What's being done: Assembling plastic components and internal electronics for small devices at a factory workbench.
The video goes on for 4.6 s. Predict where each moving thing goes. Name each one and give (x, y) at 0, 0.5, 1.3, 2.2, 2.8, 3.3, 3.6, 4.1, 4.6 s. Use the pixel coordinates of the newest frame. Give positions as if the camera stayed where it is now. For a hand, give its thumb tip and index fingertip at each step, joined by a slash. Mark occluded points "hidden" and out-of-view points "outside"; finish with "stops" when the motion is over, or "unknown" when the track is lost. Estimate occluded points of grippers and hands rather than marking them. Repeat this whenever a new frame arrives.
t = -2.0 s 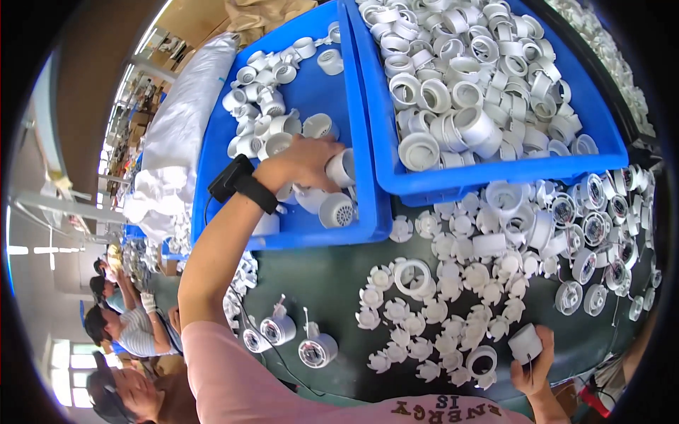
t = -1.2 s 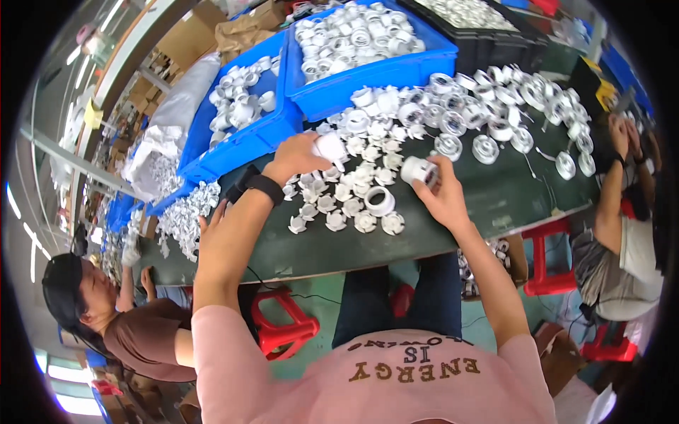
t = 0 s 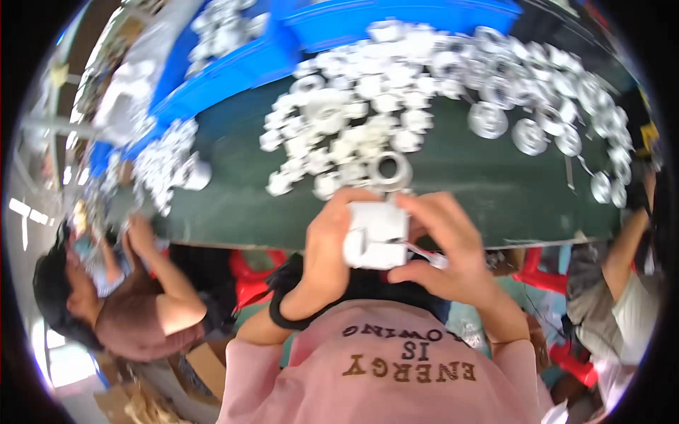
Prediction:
white wired motor module: (395, 235) (416, 242) (223, 202) stops
white fan housing with grille: (369, 235) (390, 234) (232, 203) stops
white wired motor module: (488, 119) (488, 119) (488, 122) (473, 125) (377, 188) (322, 225) (345, 199) (359, 230) (341, 244)
white plastic impeller: hidden hidden hidden (468, 135) (412, 170) (346, 212) (377, 195) hidden hidden
white plastic shroud ring: hidden hidden hidden hidden hidden (436, 42) (406, 161) (394, 225) (377, 235)
left hand: (338, 201)/(376, 204) (375, 243)/(378, 200) (231, 206)/(216, 196) (305, 204)/(298, 190) (379, 222)/(352, 172) (324, 194)/(339, 179) (349, 186)/(366, 168) (349, 199)/(380, 196) (331, 231)/(360, 204)
right hand: (387, 282)/(398, 200) (404, 275)/(424, 215) (483, 136)/(492, 102) (479, 136)/(483, 107) (398, 210)/(389, 130) (436, 53)/(431, 28) (398, 153)/(400, 126) (393, 238)/(397, 190) (376, 241)/(383, 199)

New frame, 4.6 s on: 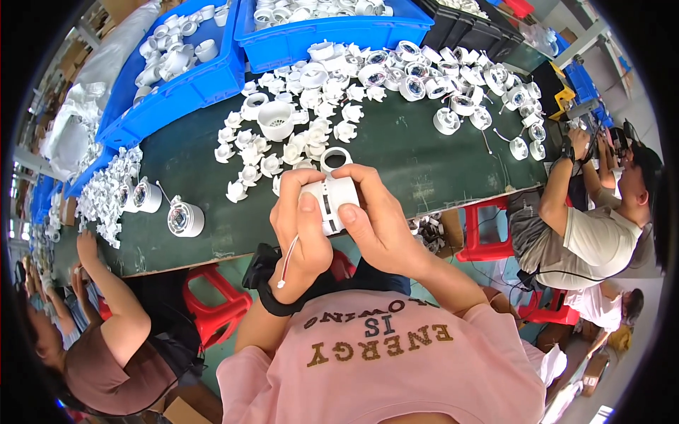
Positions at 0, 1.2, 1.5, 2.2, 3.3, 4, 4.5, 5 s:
white fan housing with grille: (276, 120) (274, 116) (291, 177) (324, 230) (225, 214) (180, 212) stops
white wired motor module: (317, 208) (390, 172) (398, 174) (358, 227) (223, 214) (172, 211) stops
white plastic shroud ring: (342, 201) (373, 159) (383, 164) hidden hidden hidden hidden hidden
white wired motor module: (447, 121) (447, 121) (447, 121) (447, 121) (441, 118) (345, 124) (423, 123) (417, 129)
left hand: (307, 198)/(321, 181) (281, 130)/(253, 105) (298, 185)/(283, 144) (298, 196)/(332, 209) (227, 208)/(230, 206) (174, 214)/(163, 212) (355, 142)/(355, 122) (355, 120)/(351, 104)
right hand: (343, 205)/(337, 176) (410, 153)/(366, 152) (412, 162)/(391, 152) (360, 258)/(351, 197) (444, 143)/(422, 115) (353, 134)/(346, 107) (428, 130)/(421, 111) (422, 136)/(420, 114)

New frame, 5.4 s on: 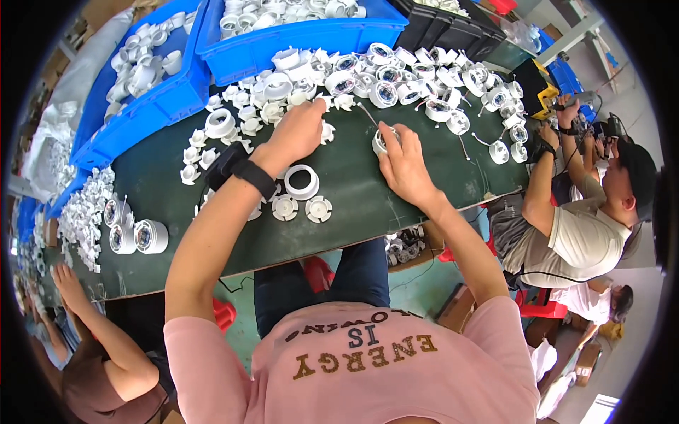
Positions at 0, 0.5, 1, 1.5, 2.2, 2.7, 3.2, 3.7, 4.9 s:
white wired motor module: (384, 142) (289, 193) (279, 211) (255, 214) (274, 245) (272, 242) (293, 256) (342, 223) (364, 176)
white plastic impeller: hidden (288, 214) (294, 227) hidden hidden hidden hidden hidden hidden
white plastic shroud ring: hidden hidden (312, 62) (292, 206) (304, 235) (298, 236) (310, 249) (350, 204) (344, 177)
left hand: (317, 118)/(320, 108) (264, 171)/(302, 171) (266, 192)/(295, 183) (239, 181)/(270, 178) (263, 213)/(295, 210) (252, 206)/(287, 205) (273, 214)/(305, 211) (356, 252)/(328, 193) (209, 104)/(194, 66)
right hand: (386, 154)/(385, 123) (302, 152)/(289, 135) (299, 78)/(326, 60) (297, 236)/(283, 196) (310, 261)/(303, 216) (304, 261)/(289, 211) (313, 257)/(296, 197) (328, 248)/(335, 203) (357, 207)/(371, 155)

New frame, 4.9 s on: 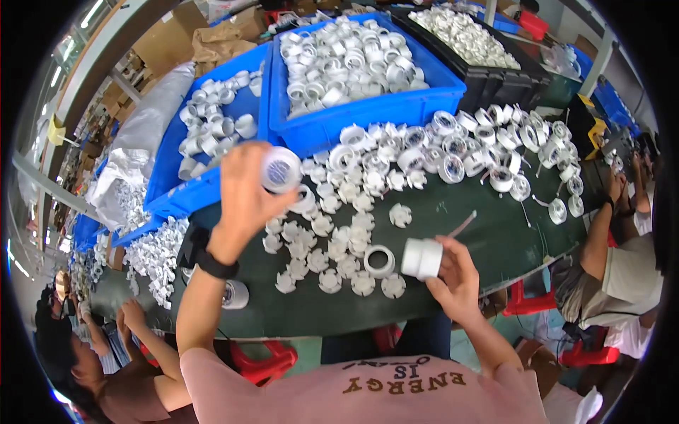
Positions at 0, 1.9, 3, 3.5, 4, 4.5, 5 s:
white wired motor module: (433, 260) (241, 290) (218, 288) stops
white fan housing with grille: (279, 171) (244, 291) (227, 289) stops
white wired motor module: hidden (477, 152) (407, 214) (414, 215) (392, 227) (305, 303) (301, 287)
left hand: (287, 185)/(269, 150) (236, 282)/(236, 278) (330, 293)/(319, 280) (332, 293)/(321, 280) (351, 299)/(329, 271) (298, 294)/(305, 269) (286, 274)/(287, 259)
right hand: (425, 286)/(439, 237) (468, 162)/(476, 136) (408, 212)/(398, 198) (414, 216)/(407, 200) (390, 232)/(381, 206) (339, 181)/(329, 159) (329, 248)/(332, 249)

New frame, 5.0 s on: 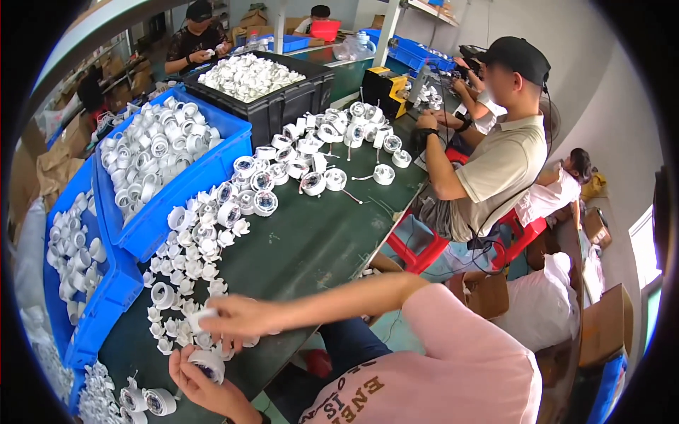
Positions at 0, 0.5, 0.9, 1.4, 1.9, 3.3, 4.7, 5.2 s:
white wired motor module: (206, 367) (225, 373) (229, 357) (247, 359) (258, 366) (268, 276) (250, 270) (235, 322)
white plastic shroud ring: (204, 319) (228, 339) (270, 340) (260, 350) (273, 355) (255, 273) (235, 266) (215, 325)
white fan housing with grille: hidden hidden hidden hidden hidden (95, 271) (189, 277) (199, 298)
white fan housing with grille: hidden hidden hidden hidden hidden hidden (196, 245) (197, 269)
left hand: (187, 362)/(181, 350) (193, 365)/(206, 345) (199, 349)/(228, 334) (220, 352)/(237, 338) (234, 358)/(250, 342) (117, 293)/(107, 281) (178, 268)/(173, 254) (193, 308)/(178, 274)
right hand: (200, 322)/(208, 322) (248, 367)/(247, 335) (283, 357)/(256, 318) (274, 367)/(241, 337) (282, 379)/(246, 347) (265, 296)/(251, 264) (245, 285)/(236, 249) (247, 342)/(226, 299)

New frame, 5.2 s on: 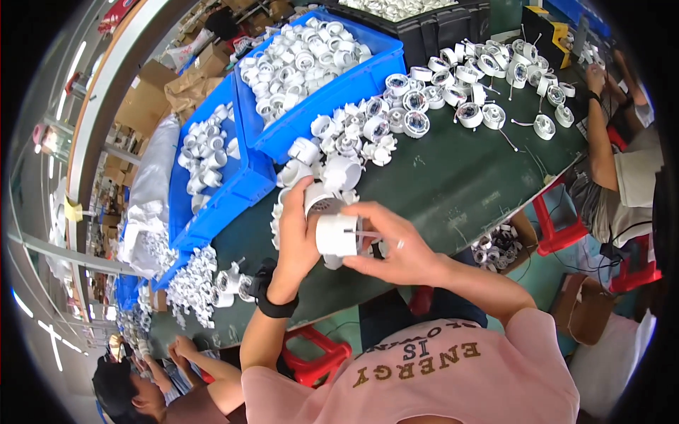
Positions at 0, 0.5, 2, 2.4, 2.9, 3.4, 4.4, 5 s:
white wired motor module: (348, 235) (372, 278) (258, 295) (246, 289) stops
white fan housing with grille: (323, 204) (348, 280) (262, 296) (254, 289) stops
white wired motor module: hidden (394, 143) (395, 148) (370, 183) (408, 158) (418, 158) (285, 288) (246, 306)
white plastic impeller: hidden hidden hidden hidden hidden (432, 162) (346, 267) (331, 297)
white plastic shroud ring: hidden hidden hidden hidden hidden hidden (284, 161) (324, 133)
left hand: (314, 212)/(307, 178) (325, 273)/(339, 253) (255, 289)/(253, 287) (350, 245)/(335, 225) (411, 183)/(410, 170) (407, 182)/(398, 173) (332, 244)/(369, 247) (299, 278)/(328, 252)
right hand: (354, 258)/(347, 211) (376, 307)/(362, 249) (410, 143)/(400, 119) (402, 178)/(387, 156) (430, 148)/(419, 131) (438, 151)/(426, 133) (355, 268)/(344, 237) (342, 135)/(344, 132)

